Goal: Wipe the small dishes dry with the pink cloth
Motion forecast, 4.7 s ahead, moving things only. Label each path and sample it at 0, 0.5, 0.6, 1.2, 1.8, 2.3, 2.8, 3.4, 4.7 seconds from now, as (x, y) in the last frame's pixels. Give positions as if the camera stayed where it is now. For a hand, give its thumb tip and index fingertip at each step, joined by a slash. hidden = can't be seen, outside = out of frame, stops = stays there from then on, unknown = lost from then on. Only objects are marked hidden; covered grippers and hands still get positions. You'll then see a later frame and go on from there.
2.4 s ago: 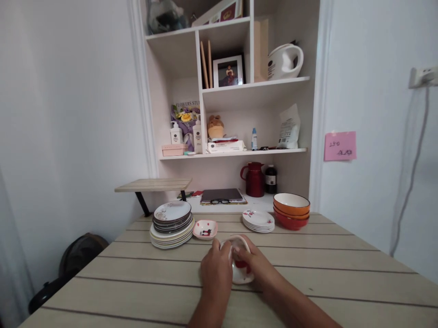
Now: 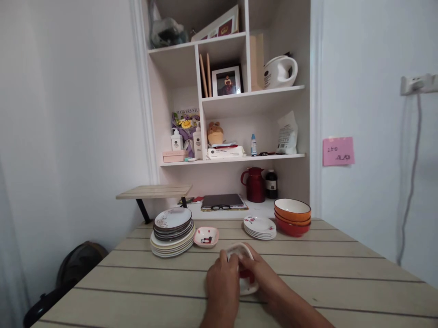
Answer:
pale pink cloth: (232, 259) (236, 266) (232, 263) (239, 273) (239, 271) (233, 261) (242, 277) (241, 271) (240, 274)
left hand: (231, 267)/(235, 262) (234, 271)/(238, 261) (230, 266)/(233, 259) (241, 272)/(244, 261) (238, 270)/(241, 265) (229, 263)/(231, 256) (241, 281)/(247, 267) (236, 276)/(241, 264) (239, 275)/(244, 268)

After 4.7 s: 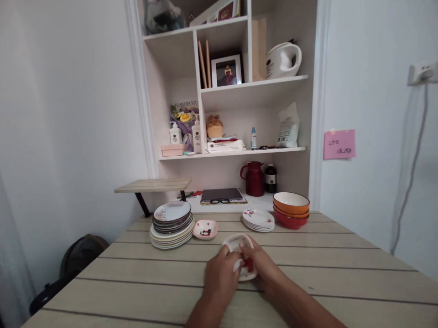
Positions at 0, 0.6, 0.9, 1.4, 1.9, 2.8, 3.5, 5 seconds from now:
small square cream dish with red cartoon print: (240, 256) (241, 260) (240, 256) (241, 257) (241, 258) (241, 259) (241, 258) (249, 250)
pale pink cloth: (237, 264) (228, 248) (239, 266) (230, 248) (236, 258) (231, 253) (234, 257) (239, 260)
left hand: (237, 265)/(242, 259) (227, 255)/(232, 252) (236, 269)/(242, 260) (227, 256)/(233, 253) (232, 263)/(238, 251) (230, 257)/(232, 248) (235, 256)/(237, 248) (246, 278)/(247, 257)
right hand: (237, 244)/(235, 241) (234, 247)/(231, 243) (237, 243)/(234, 242) (236, 244)/(233, 241) (235, 245)/(233, 242) (235, 245)/(233, 241) (237, 243)/(237, 241) (249, 233)/(246, 238)

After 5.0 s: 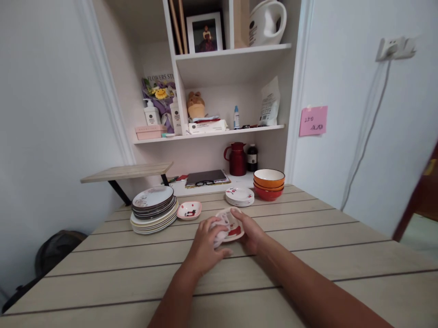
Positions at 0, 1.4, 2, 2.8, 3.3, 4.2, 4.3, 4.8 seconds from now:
small square cream dish with red cartoon print: (229, 225) (228, 224) (221, 218) (236, 228) (218, 217) (239, 230) (233, 225) (226, 222)
pale pink cloth: (220, 234) (227, 227) (216, 223) (232, 233) (217, 224) (234, 233) (229, 230) (227, 226)
left hand: (226, 249)/(227, 231) (233, 239)/(234, 233) (224, 232)/(227, 227) (233, 242)/(238, 237) (224, 233)/(226, 226) (236, 244)/(242, 240) (233, 240)/(238, 236) (228, 237)/(233, 232)
right hand: (229, 210)/(226, 214) (232, 227)/(223, 219) (225, 215)/(220, 209) (240, 226)/(230, 217) (225, 214)/(220, 206) (242, 226)/(230, 214) (236, 218)/(228, 208) (229, 215)/(227, 207)

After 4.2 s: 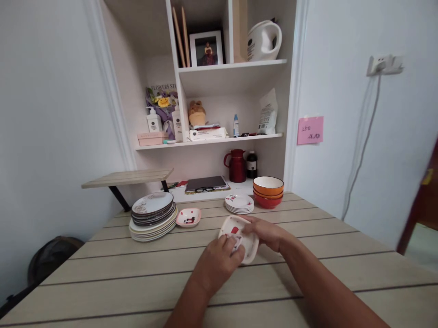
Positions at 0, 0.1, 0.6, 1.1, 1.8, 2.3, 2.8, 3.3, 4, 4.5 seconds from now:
small square cream dish with red cartoon print: (239, 239) (233, 234) (226, 230) (237, 235) (232, 229) (235, 228) (241, 230) (228, 238) (225, 227) (220, 230)
pale pink cloth: (235, 241) (229, 238) (227, 234) (234, 241) (229, 239) (231, 238) (195, 227) (197, 228) (198, 226) (209, 226)
left hand: (236, 253)/(242, 249) (233, 249)/(238, 245) (229, 245)/(234, 240) (231, 249)/(237, 245) (225, 244)/(235, 236) (228, 246)/(237, 238) (201, 227)/(198, 219) (202, 227)/(200, 220) (201, 228)/(201, 216) (210, 234)/(216, 221)
right hand: (243, 235)/(230, 222) (236, 226)/(228, 216) (229, 223)/(227, 215) (246, 233)/(234, 223) (240, 225)/(234, 213) (242, 221)/(240, 211) (250, 224)/(246, 216) (235, 227)/(232, 215) (226, 225)/(226, 226) (218, 228)/(220, 229)

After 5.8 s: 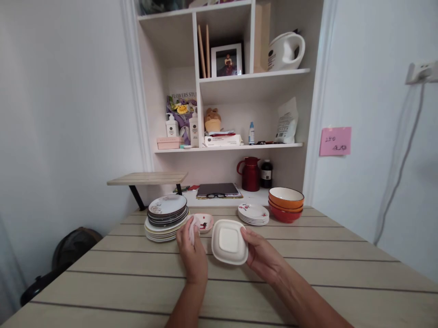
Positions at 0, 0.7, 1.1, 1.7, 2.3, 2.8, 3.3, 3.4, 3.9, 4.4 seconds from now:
small square cream dish with red cartoon print: (230, 241) (235, 233) (236, 233) (238, 231) stops
pale pink cloth: (192, 230) (217, 231) (218, 231) (234, 239) (217, 230) (228, 236) (242, 242) (233, 236) (221, 231) (224, 237)
left hand: (195, 228)/(192, 218) (219, 237)/(221, 223) (220, 238)/(222, 224) (229, 247)/(240, 239) (218, 239)/(224, 226) (231, 246)/(238, 238) (240, 252)/(248, 248) (234, 246)/(240, 240) (219, 240)/(227, 229) (223, 242)/(226, 228)
right hand: (238, 228)/(233, 228) (245, 222)/(239, 218) (246, 223)/(241, 218) (249, 222)/(241, 216) (249, 223)/(245, 216) (248, 223)/(242, 217) (249, 224)/(241, 220) (250, 224)/(243, 218) (248, 221)/(243, 217) (249, 221)/(241, 215)

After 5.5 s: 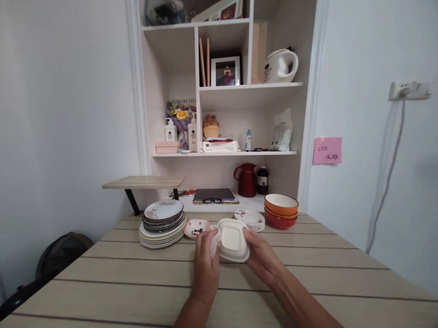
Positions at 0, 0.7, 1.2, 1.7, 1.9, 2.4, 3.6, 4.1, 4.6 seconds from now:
small square cream dish with red cartoon print: (232, 240) (229, 242) (238, 232) (248, 223) (226, 243) (221, 248) (241, 244) (237, 240) (230, 236)
pale pink cloth: (215, 241) (232, 244) (247, 250) (206, 238) (212, 259) (204, 252) (235, 266) (235, 243) (227, 242)
left hand: (217, 244)/(218, 232) (223, 252)/(232, 239) (245, 267)/(251, 264) (208, 238)/(210, 232) (208, 233)/(210, 229) (214, 249)/(204, 232) (235, 261)/(234, 242) (240, 264)/(250, 256) (237, 263)/(245, 251)
right hand: (241, 229)/(233, 224) (232, 239)/(230, 237) unknown

